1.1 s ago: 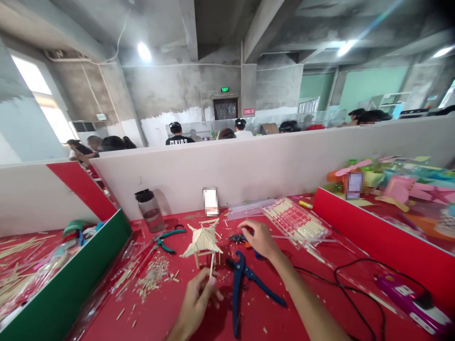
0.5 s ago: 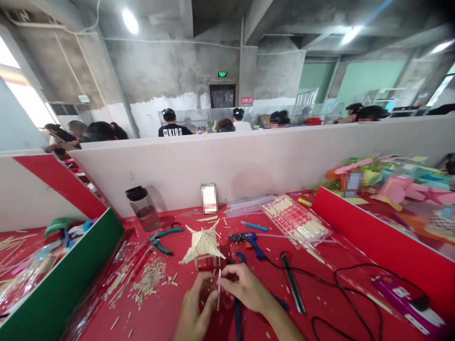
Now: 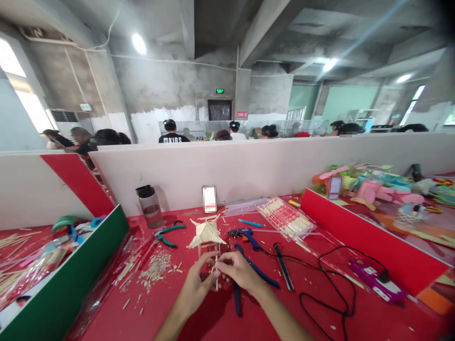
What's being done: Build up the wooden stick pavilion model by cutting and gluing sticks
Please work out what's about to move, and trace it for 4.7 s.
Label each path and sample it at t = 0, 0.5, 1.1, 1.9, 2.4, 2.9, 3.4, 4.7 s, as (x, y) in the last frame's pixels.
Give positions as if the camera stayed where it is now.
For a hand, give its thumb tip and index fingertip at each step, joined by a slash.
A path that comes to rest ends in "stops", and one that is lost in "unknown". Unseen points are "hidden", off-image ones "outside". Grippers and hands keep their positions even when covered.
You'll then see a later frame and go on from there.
large blue-handled cutters: (243, 260) (239, 265) (244, 267) (230, 266) (229, 264) (229, 264) (225, 265) (225, 269)
thin wooden stick: (217, 271) (209, 282) (210, 286) (214, 292) (215, 290) (214, 290) (213, 290) (204, 297)
left hand: (221, 269)/(219, 254) (220, 272)/(217, 255) (215, 270)/(214, 253) (218, 277)/(216, 259) (217, 275)/(216, 258) (217, 275)/(216, 259) (217, 276)/(214, 259) (207, 263)/(207, 267)
right hand: (215, 262)/(215, 268) (229, 267)/(237, 254) (252, 280)/(243, 261) (244, 277)/(230, 266) (243, 270)/(230, 263) (243, 270)/(230, 263) (235, 266)/(234, 267) (226, 275)/(234, 267)

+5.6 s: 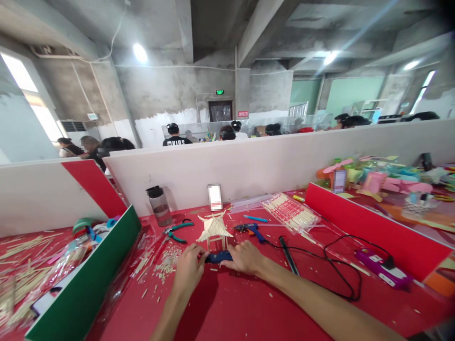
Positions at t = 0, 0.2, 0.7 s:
large blue-handled cutters: (222, 257) (222, 257) (233, 258)
right hand: (222, 264)/(232, 252) (221, 262)/(233, 253) (235, 266)/(241, 250)

